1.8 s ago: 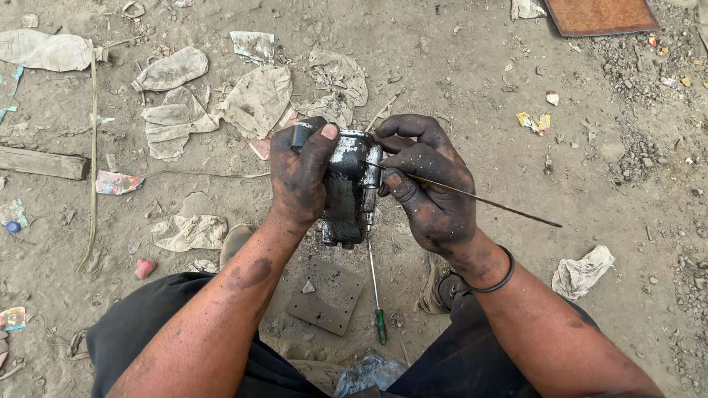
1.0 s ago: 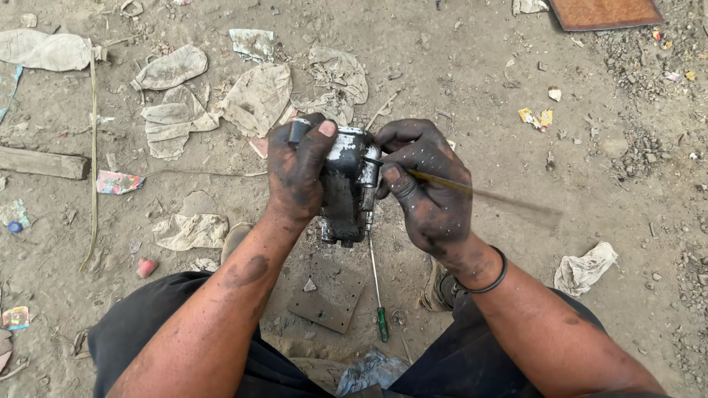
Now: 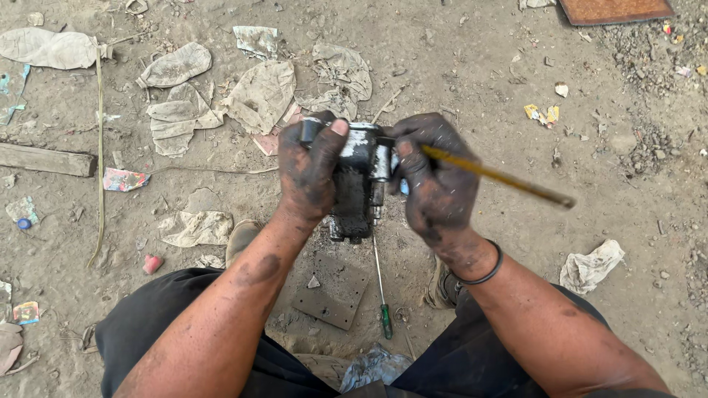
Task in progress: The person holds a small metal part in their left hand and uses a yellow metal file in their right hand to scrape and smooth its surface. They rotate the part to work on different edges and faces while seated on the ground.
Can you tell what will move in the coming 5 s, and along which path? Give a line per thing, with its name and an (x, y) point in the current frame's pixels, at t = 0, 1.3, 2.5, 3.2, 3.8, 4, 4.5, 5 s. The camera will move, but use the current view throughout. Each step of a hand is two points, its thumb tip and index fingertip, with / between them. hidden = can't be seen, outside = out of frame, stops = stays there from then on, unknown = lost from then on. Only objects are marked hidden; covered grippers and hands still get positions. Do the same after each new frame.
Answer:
long yellow metal file blade: (473, 167) (478, 188) (497, 169) (461, 202) (475, 193) (483, 172) (435, 179) (492, 175)
left hand: (339, 130)/(337, 144) (341, 123)/(340, 148) (359, 132)/(356, 156) (338, 125)/(339, 143) (340, 122)/(342, 147) (351, 125)/(347, 151) (358, 126)/(351, 155) (351, 128)/(352, 136)
right hand: (398, 142)/(394, 140) (396, 159)/(393, 158) (398, 150)/(401, 156) (381, 168)/(384, 164) (390, 169)/(385, 164) (404, 144)/(407, 140) (394, 146)/(401, 149) (414, 131)/(417, 143)

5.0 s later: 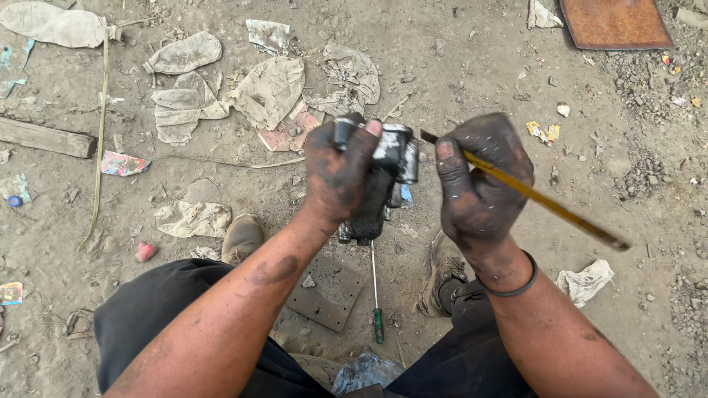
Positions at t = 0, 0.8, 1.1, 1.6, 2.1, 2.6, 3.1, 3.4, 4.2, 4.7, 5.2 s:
greasy black and silver metal part: (375, 177) (373, 176) (373, 176) (379, 178) (376, 175) (380, 179) (376, 176) (379, 179) (385, 181) (378, 181) (389, 181)
long yellow metal file blade: (518, 186) (501, 156) (496, 158) (510, 154) (467, 183) (488, 201) (480, 199) (526, 152) (525, 112) (504, 146) (543, 123)
left hand: (375, 128)/(373, 137) (361, 120)/(353, 152) (362, 121)/(353, 154) (371, 124)/(358, 156) (364, 122)/(352, 148) (378, 122)/(363, 151) (370, 121)/(361, 146) (378, 126)/(361, 153) (379, 134)/(370, 160) (370, 131)/(363, 159) (379, 133)/(362, 164)
right hand: (442, 136)/(443, 148) (426, 157)/(424, 144) (421, 155)/(423, 144) (430, 145)/(428, 133) (418, 148)/(426, 142) (423, 149)/(429, 136) (418, 151)/(422, 141) (449, 121)/(449, 120) (452, 122)/(443, 139) (434, 140)/(435, 159) (458, 126)/(448, 151)

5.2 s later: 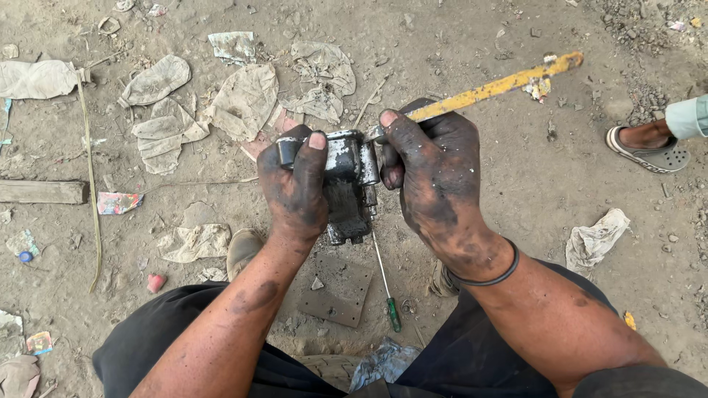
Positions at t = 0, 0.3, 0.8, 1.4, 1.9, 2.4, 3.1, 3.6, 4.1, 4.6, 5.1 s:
long yellow metal file blade: (473, 96) (488, 90) (449, 116) (462, 103) (464, 100) (467, 102) (479, 115) (469, 141) (482, 131) (473, 101) (473, 107)
left hand: (316, 137)/(314, 169) (320, 137)/(320, 172) (314, 134)/(312, 170) (317, 134)/(310, 170) (320, 134)/(313, 169) (319, 137)/(315, 167) (320, 138)/(313, 171) (316, 138)/(311, 170) (319, 138)/(316, 166) (333, 146)/(327, 174) (331, 144)/(327, 172)
right hand: (387, 116)/(386, 144) (396, 95)/(396, 127) (379, 130)/(389, 161) (390, 115)/(390, 137) (389, 115)/(391, 143) (390, 119)/(394, 147) (391, 125)/(392, 143) (387, 130)/(388, 146) (390, 121)/(388, 136) (391, 120)/(389, 147) (397, 122)/(391, 140)

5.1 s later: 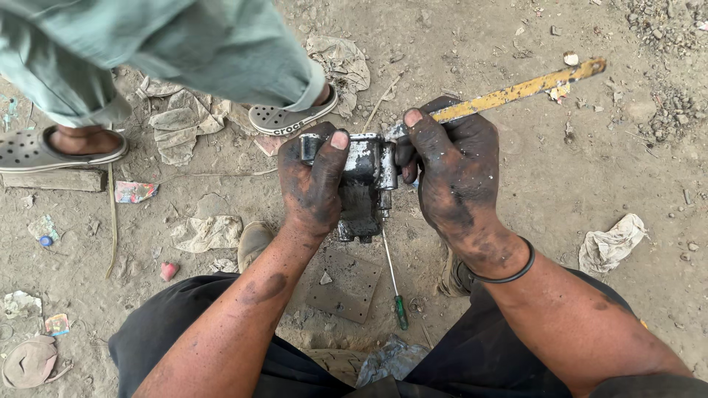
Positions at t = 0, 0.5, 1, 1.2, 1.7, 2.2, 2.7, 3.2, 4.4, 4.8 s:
greasy black and silver metal part: (357, 184) (360, 183) (359, 183) (359, 182) (364, 181) (380, 177) (398, 176) (390, 183) (398, 169) (393, 169)
long yellow metal file blade: (493, 99) (476, 105) (489, 109) (485, 102) (522, 89) (535, 88) (519, 48) (496, 55) (525, 77) (535, 97)
left hand: (343, 136)/(337, 164) (345, 136)/(336, 169) (345, 135)/(335, 168) (344, 134)/(335, 167) (342, 144)/(347, 162) (360, 144)/(373, 161) (432, 203)/(401, 159) (427, 195)/(399, 149) (426, 193)/(398, 159) (424, 190)/(397, 160)
right hand: (412, 114)/(405, 133) (394, 122)/(395, 146) (414, 117)/(407, 135) (411, 118)/(406, 134) (402, 119)/(399, 138) (413, 103)/(411, 123) (410, 136)/(415, 143) (389, 149)/(394, 157) (403, 131)/(405, 134) (403, 130)/(407, 131)

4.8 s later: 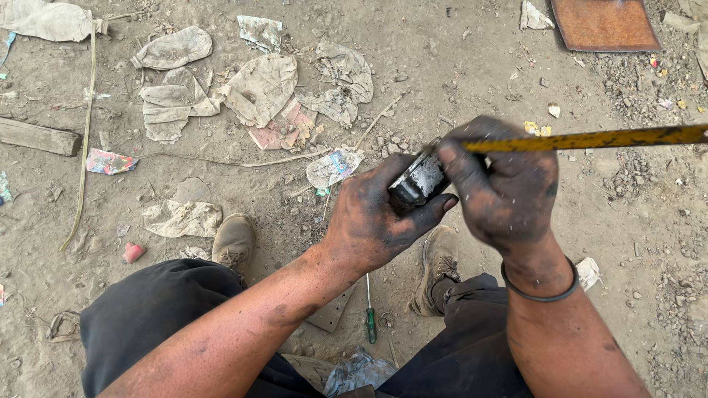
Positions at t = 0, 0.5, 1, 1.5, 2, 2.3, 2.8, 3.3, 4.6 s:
long yellow metal file blade: (577, 140) (579, 136) (579, 128) (582, 118) (582, 115) (581, 108) (582, 113) (582, 107) (552, 97)
right hand: (443, 146)/(446, 148) (445, 139)/(450, 141) (456, 135)/(458, 141) (465, 127)/(467, 136) (457, 134)/(455, 144) (456, 129)/(454, 137) (456, 132)/(450, 143) (464, 130)/(461, 136) (463, 133)/(465, 150)

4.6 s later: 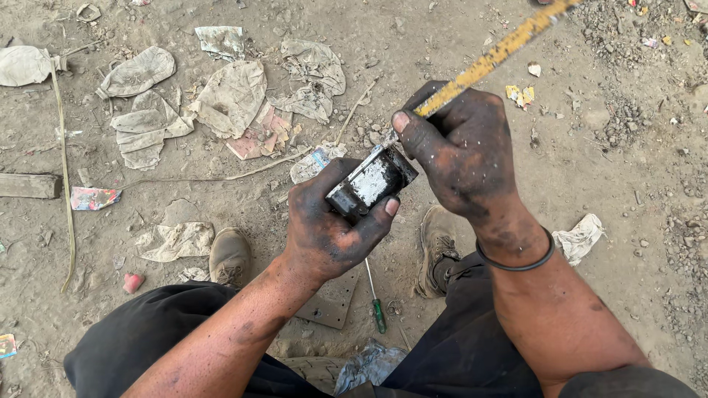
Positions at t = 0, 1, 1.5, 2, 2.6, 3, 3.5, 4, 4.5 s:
long yellow metal file blade: (481, 69) (483, 87) (496, 85) (484, 90) (492, 107) (491, 106) (483, 112) (476, 108) (476, 110)
left hand: (394, 203)/(378, 174) (375, 195)/(354, 169) (378, 196)/(357, 169) (387, 197)/(371, 175) (384, 193)/(365, 170) (383, 194)/(364, 171) (379, 194)/(357, 161) (376, 193)/(352, 159) (382, 194)/(358, 162)

